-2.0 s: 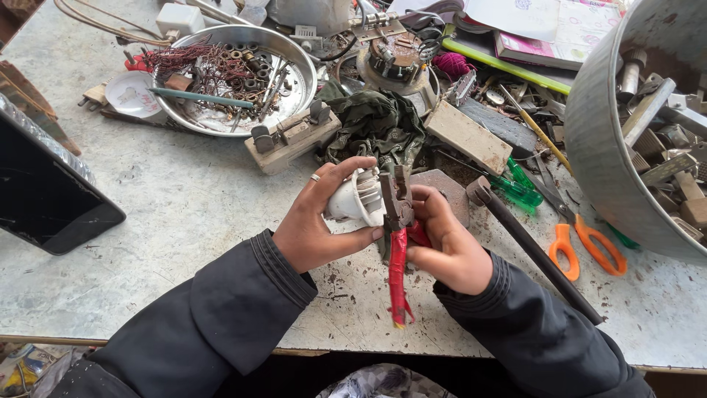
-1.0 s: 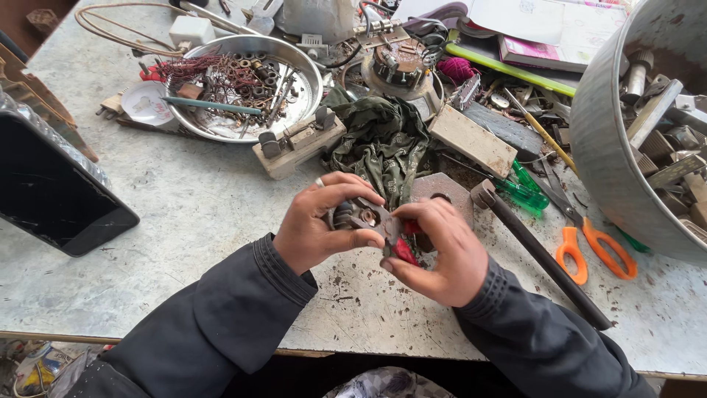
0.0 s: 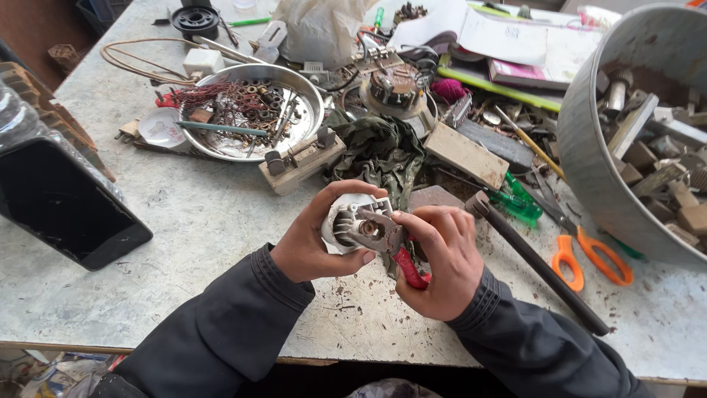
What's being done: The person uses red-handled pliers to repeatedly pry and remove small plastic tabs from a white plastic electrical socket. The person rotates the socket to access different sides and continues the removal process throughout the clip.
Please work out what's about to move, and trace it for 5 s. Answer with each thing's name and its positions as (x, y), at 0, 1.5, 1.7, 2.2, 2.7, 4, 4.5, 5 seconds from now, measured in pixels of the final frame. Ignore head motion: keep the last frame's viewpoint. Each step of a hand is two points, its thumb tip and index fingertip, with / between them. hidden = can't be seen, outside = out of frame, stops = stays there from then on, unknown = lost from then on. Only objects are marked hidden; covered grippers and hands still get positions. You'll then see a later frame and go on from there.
white plastic electrical socket: (351, 221) (362, 220) (358, 222) (353, 225) (360, 235) (371, 225) (374, 231) (370, 236)
red-handled pliers: (398, 248) (415, 259) (414, 261) (411, 266) (418, 254) (426, 206) (436, 199) (436, 199)
left hand: (371, 258)/(376, 190) (384, 246)/(382, 192) (371, 247)/(380, 197) (370, 251)/(377, 206) (379, 252)/(387, 213) (389, 259)/(382, 196) (390, 267)/(388, 204) (381, 261)/(388, 215)
right hand: (406, 269)/(401, 211) (402, 268)/(400, 243) (403, 276)/(393, 246) (398, 289)/(388, 265) (411, 269)/(424, 247) (421, 215)/(423, 187) (413, 239)/(415, 219) (408, 250)/(411, 225)

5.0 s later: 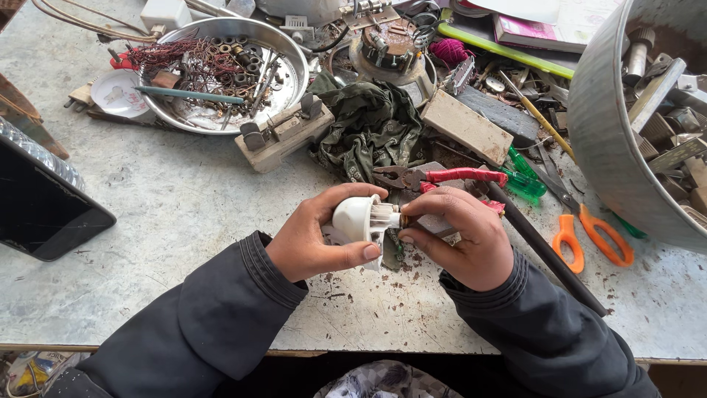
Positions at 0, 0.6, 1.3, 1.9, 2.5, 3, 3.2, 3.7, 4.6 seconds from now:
white plastic electrical socket: (361, 221) (358, 221) (349, 203) (320, 174) (335, 193) (338, 194) (343, 196) (343, 202) (323, 260)
red-handled pliers: (436, 178) (436, 178) (426, 188) (430, 181) (403, 235) (415, 240) (417, 237) (418, 235) (408, 273)
left hand: (374, 251)/(381, 196) (368, 243)/(380, 202) (361, 230)/(367, 183) (333, 184)/(325, 141) (356, 228)/(345, 157) (364, 230)/(345, 158) (370, 229)/(348, 159) (374, 234)/(352, 161) (319, 215)/(386, 208)
right hand: (404, 237)/(409, 209) (398, 243)/(406, 209) (435, 199)/(427, 173) (451, 191)/(442, 157) (394, 262)/(387, 205) (435, 229)/(383, 221) (429, 239)/(382, 232) (415, 251)/(393, 233) (400, 301)/(394, 253)

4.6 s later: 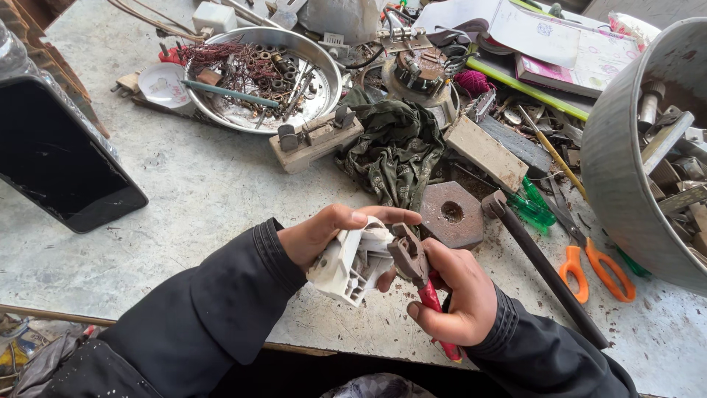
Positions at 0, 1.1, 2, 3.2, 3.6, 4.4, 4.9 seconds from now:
white plastic electrical socket: (352, 261) (376, 203) (387, 215) (367, 218) (366, 228) (351, 200) (369, 209)
red-handled pliers: (424, 284) (449, 266) (448, 248) (408, 251) (408, 259) (398, 230) (418, 233)
left hand: (358, 217)/(412, 220) (344, 165)/(371, 175) (391, 233)/(397, 205) (380, 250)/(390, 202) (398, 245)/(392, 211) (378, 212)/(369, 177) (399, 261)/(383, 173)
right hand: (416, 309)/(411, 264) (437, 282)/(425, 252) (442, 257)/(429, 241) (391, 294)/(413, 217) (389, 301)/(411, 224) (404, 277)/(421, 196) (424, 271)/(442, 191)

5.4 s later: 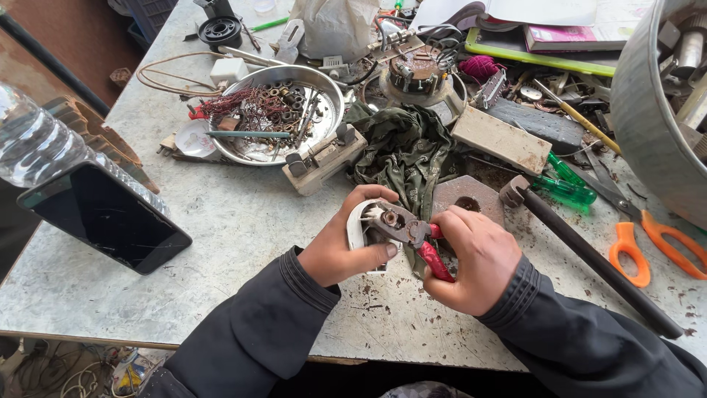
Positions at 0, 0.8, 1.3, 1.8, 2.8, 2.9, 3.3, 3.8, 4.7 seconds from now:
white plastic electrical socket: (366, 228) (369, 229) (377, 228) (412, 186) (365, 226) (361, 222) (359, 219) (450, 131) (447, 127)
red-handled pliers: (423, 240) (430, 246) (441, 237) (462, 249) (437, 252) (437, 252) (436, 261) (485, 222) (456, 225)
left hand: (392, 253)/(393, 200) (393, 258)/(398, 209) (373, 251)/(391, 194) (395, 256)/(383, 176) (378, 254)/(375, 190) (368, 250)/(376, 188) (329, 200)/(387, 202) (443, 324)/(427, 191) (461, 274)/(451, 209)
right hand: (431, 272)/(439, 228) (433, 275)/(438, 232) (440, 273)/(444, 231) (453, 260)/(438, 243) (430, 290)/(426, 253) (430, 291)/(427, 252) (430, 297)/(426, 248) (452, 244)/(460, 210) (433, 259)/(448, 196)

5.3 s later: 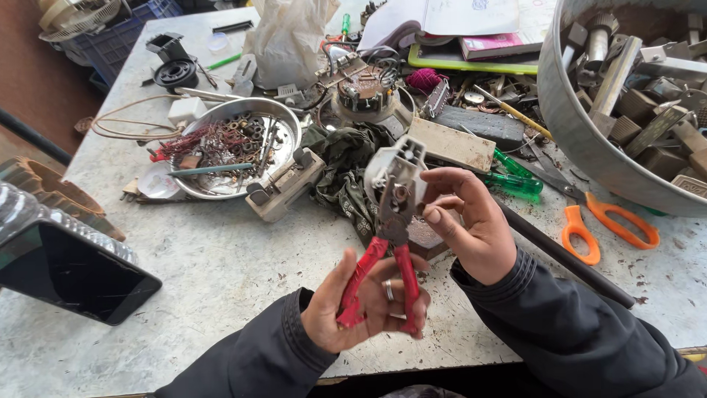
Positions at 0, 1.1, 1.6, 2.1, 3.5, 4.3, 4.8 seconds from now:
white plastic electrical socket: (395, 171) (364, 170) (403, 189) (405, 213) (378, 204) (396, 241) (390, 226)
red-handled pliers: (387, 245) (368, 248) (361, 240) (364, 247) (379, 276) (386, 300) (380, 292)
dark-handled hammer: (547, 243) (547, 243) (547, 243) (526, 232) (554, 272) (489, 273) (488, 295)
left hand: (342, 243)/(424, 263) (370, 286)/(402, 253) (354, 262)/(354, 227) (350, 268)/(347, 239) (382, 298)/(409, 287) (384, 322)/(420, 322) (378, 311)/(414, 310)
right hand: (427, 210)/(423, 178) (433, 211)/(422, 196) (503, 212)/(499, 199) (537, 276)/(546, 244) (553, 325)/(573, 291) (509, 333)/(516, 293) (499, 346)/(507, 303)

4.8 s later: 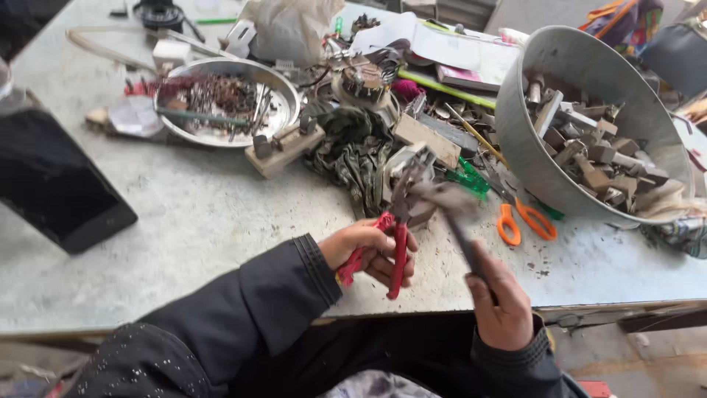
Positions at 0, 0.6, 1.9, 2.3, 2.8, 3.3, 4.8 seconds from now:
white plastic electrical socket: (407, 171) (378, 150) (306, 135) (288, 166) (303, 204) (310, 273) (313, 223)
red-handled pliers: (389, 227) (384, 214) (361, 184) (360, 199) (379, 216) (370, 244) (370, 226)
dark-handled hammer: (464, 240) (465, 204) (472, 212) stops
left hand: (389, 240)/(413, 244) (391, 237)/(406, 226) (305, 136)/(327, 131) (277, 171)/(297, 144) (248, 147)/(327, 184) (320, 266)/(356, 264) (323, 250)/(330, 203)
right hand: (472, 275)/(482, 241) (483, 235)/(478, 206) (368, 228)/(384, 155) (382, 230)/(370, 164) (376, 225)/(370, 188) (363, 223)/(360, 210) (373, 238)/(367, 202)

